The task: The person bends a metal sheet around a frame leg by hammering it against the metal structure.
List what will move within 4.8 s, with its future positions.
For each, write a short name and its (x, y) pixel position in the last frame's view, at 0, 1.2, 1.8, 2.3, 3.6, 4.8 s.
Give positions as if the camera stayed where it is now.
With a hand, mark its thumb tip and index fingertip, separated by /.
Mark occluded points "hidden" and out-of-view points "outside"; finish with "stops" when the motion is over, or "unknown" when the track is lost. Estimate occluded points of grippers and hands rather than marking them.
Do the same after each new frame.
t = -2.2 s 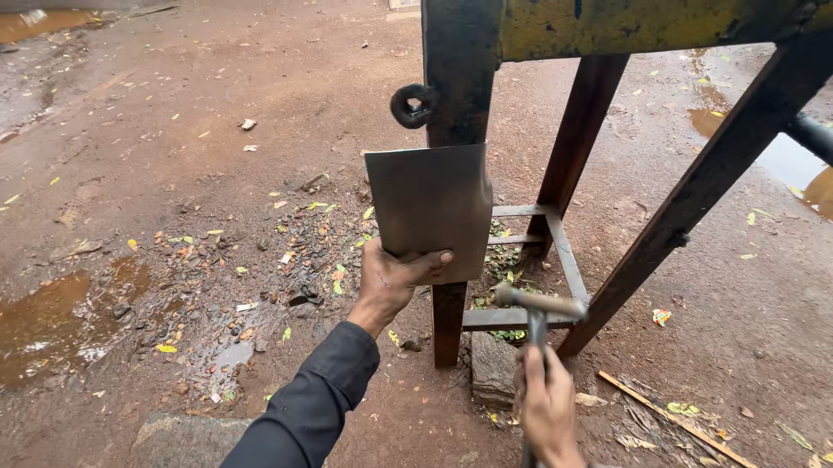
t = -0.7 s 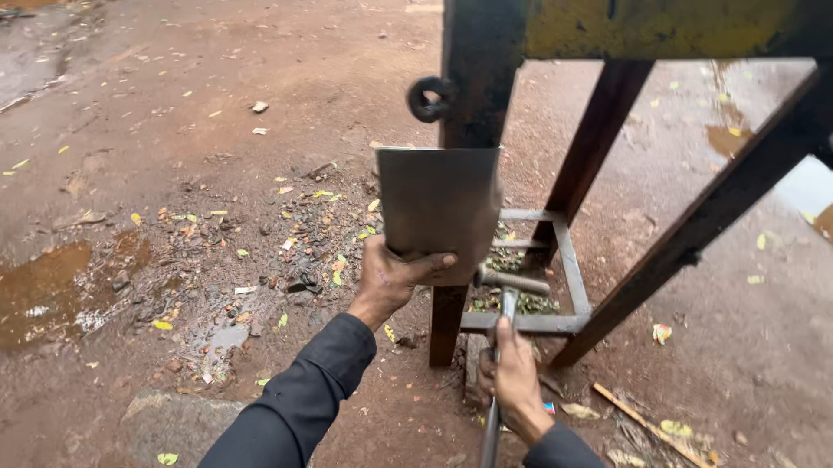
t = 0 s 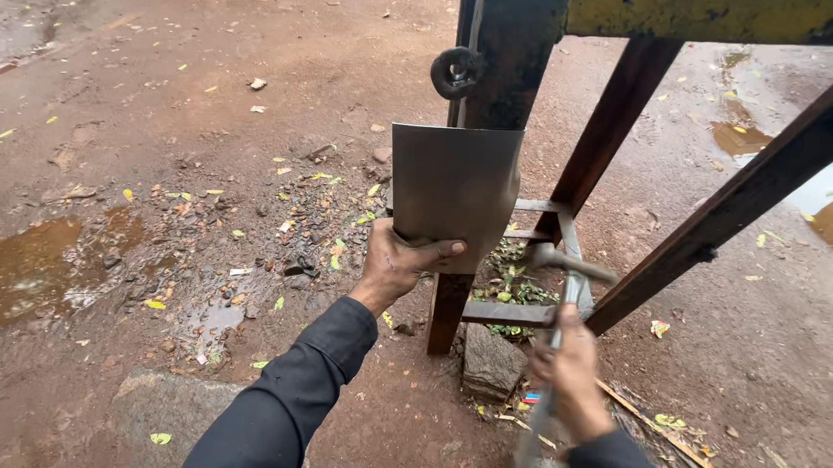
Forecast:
hammer with bolt head: (565, 312) (527, 314) (538, 309) (657, 332) (565, 240) (568, 244)
left hand: (461, 248)/(456, 237) (471, 232)/(461, 206) (464, 228)/(455, 210) (464, 226)/(456, 211) (462, 225)/(457, 199) (455, 224)/(449, 208)
right hand: (550, 311)/(531, 332) (526, 311)/(506, 333) (552, 315)/(528, 317) (634, 332)/(611, 311) (567, 245)/(545, 269) (579, 244)/(552, 271)

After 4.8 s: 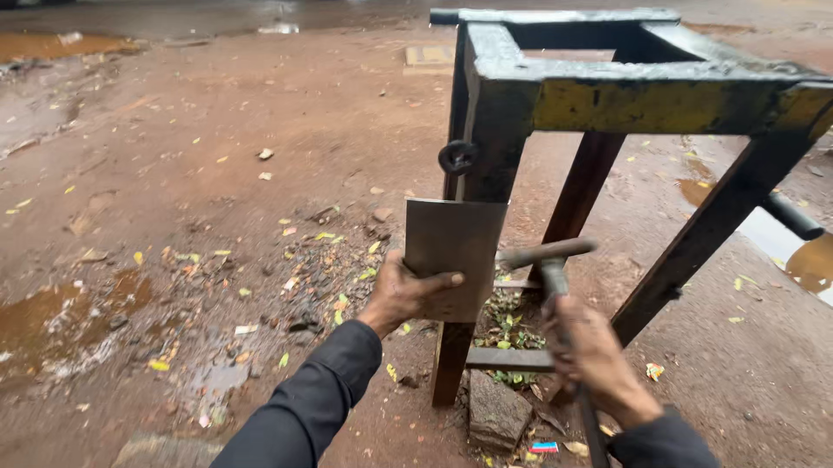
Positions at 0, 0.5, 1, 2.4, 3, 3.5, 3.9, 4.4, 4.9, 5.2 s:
hammer with bolt head: (560, 299) (544, 307) (566, 304) (583, 385) (537, 343) (575, 330) (540, 319) (532, 334) (577, 341) (553, 335)
left hand: (460, 284)/(454, 269) (459, 289)/(457, 278) (462, 292)/(459, 278) (467, 307)/(463, 297) (463, 307)/(458, 294) (460, 306)/(456, 294) (458, 308)/(454, 295) (458, 303)/(455, 290) (457, 306)/(451, 291) (455, 311)/(450, 298)
right hand: (569, 299)/(548, 323) (560, 306)/(545, 326) (564, 298)/(550, 325) (552, 371)/(531, 388) (545, 339)/(530, 363) (559, 338)/(544, 345) (548, 319)/(532, 347) (550, 332)/(529, 354) (560, 355)/(550, 352) (565, 336)/(539, 351)

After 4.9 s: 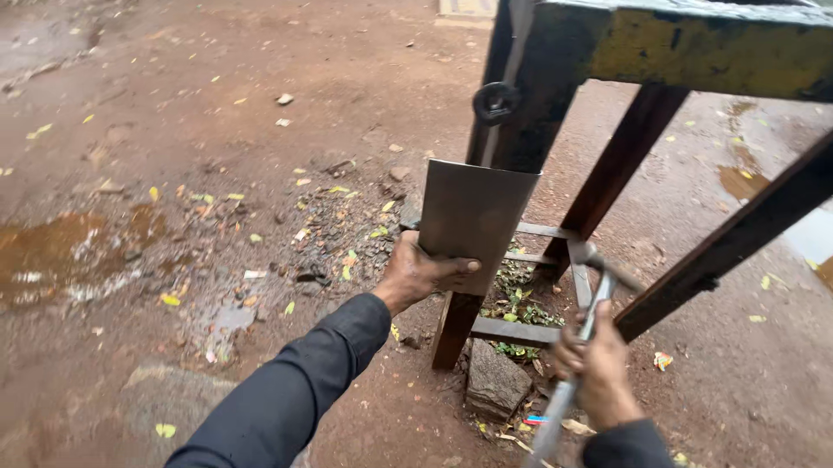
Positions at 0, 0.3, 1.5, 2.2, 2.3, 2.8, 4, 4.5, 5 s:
rectangular metal sheet: (471, 225) (467, 229) (475, 229) (460, 228) (468, 228) (468, 236) (490, 211) stops
hammer with bolt head: (592, 312) (567, 305) (547, 391) (562, 402) (565, 388) (563, 271) (608, 203) (546, 228) (572, 196)
left hand: (469, 268)/(465, 252) (467, 273)/(463, 259) (472, 271)/(472, 253) (460, 264)/(455, 249) (464, 263)/(459, 249) (476, 272)/(472, 254) (466, 170)/(435, 173) stops
right hand: (572, 325)/(562, 321) (579, 306)/(550, 319) (539, 400)/(536, 423) (527, 431)/(548, 432) (532, 401)/(544, 413) (518, 260)/(524, 263) (638, 179)/(602, 200) (550, 190)/(549, 223) (577, 163)/(562, 194)

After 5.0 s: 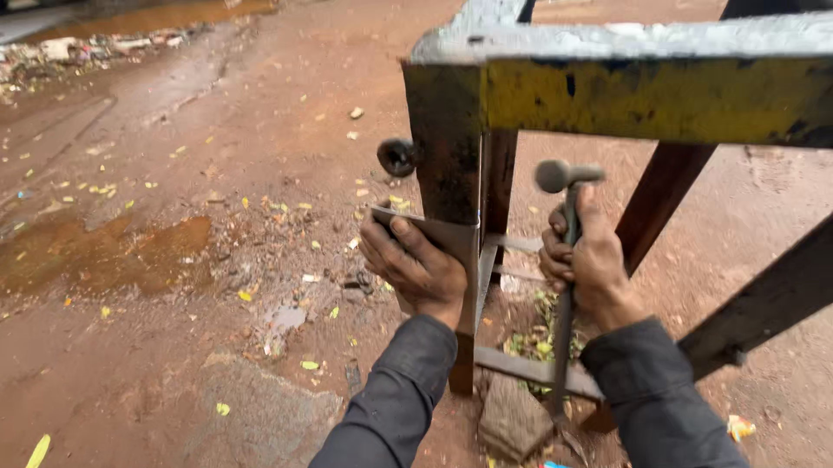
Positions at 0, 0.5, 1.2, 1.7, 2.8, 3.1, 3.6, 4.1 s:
rectangular metal sheet: (440, 260) (439, 255) (434, 257) (437, 259) (434, 265) (438, 267) (433, 269) (430, 274)
hammer with bolt head: (570, 241) (538, 247) (569, 256) (536, 309) (571, 302) (542, 319) (520, 307) (537, 338)
left hand: (404, 218)/(387, 206) (403, 217)/(388, 202) (397, 220)/(387, 204) (401, 219)/(381, 201) (401, 227)/(369, 201) (402, 228)/(369, 206) (399, 275)/(378, 255) (395, 284)/(386, 263)
right hand: (580, 200)/(557, 237) (532, 202)/(532, 244) (578, 222)/(559, 257) (537, 265)/(540, 305) (573, 278)/(561, 310) (511, 311)/(517, 320) (480, 314)/(493, 309) (533, 312)/(527, 334)

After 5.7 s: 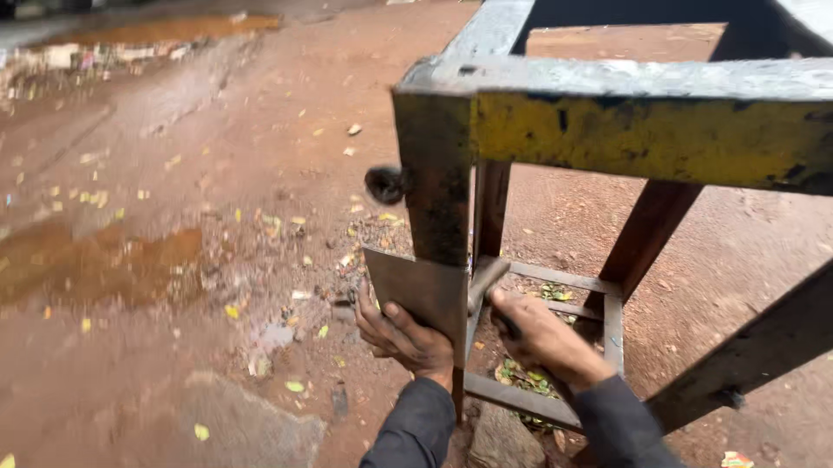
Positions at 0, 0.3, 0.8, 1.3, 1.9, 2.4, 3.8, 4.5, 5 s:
rectangular metal sheet: (422, 302) (421, 298) (417, 299) (424, 350) (425, 386) outside (455, 334) (428, 298) (426, 301)
hammer with bolt head: (508, 322) (509, 296) (562, 338) outside hidden hidden hidden hidden hidden
left hand: (387, 307)/(364, 283) (387, 302)/(361, 279) (381, 307)/(380, 297) (406, 317)/(435, 331) (426, 364)/(476, 362) (358, 430)/(405, 413) (413, 325)/(431, 298) (415, 280)/(420, 260) (431, 283)/(436, 267)
right hand: (510, 335)/(534, 329) (504, 262)/(499, 296) (574, 295)/(552, 337) outside outside outside (506, 353)/(509, 331) (481, 296)/(488, 269) (473, 296)/(480, 275)

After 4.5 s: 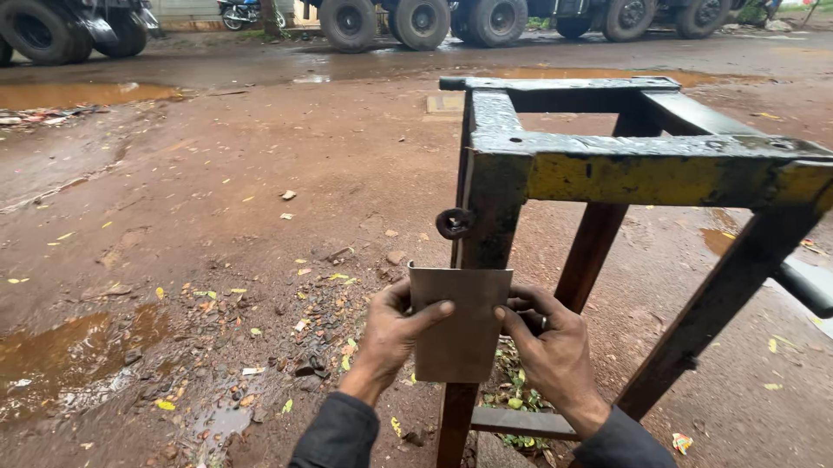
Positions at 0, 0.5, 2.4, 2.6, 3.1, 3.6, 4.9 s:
hammer with bolt head: hidden hidden hidden outside (597, 378) (536, 345) (537, 353)
left hand: (449, 309)/(445, 294) (465, 308)/(461, 297) (468, 312)/(462, 300) (468, 310)/(463, 297) (469, 315)/(462, 306) (464, 311)/(458, 300) (472, 314)/(462, 301)
right hand: (502, 315)/(501, 294) (496, 316)/(495, 300) outside outside (586, 389)/(559, 381) (541, 367)/(525, 354) (579, 351)/(549, 361)

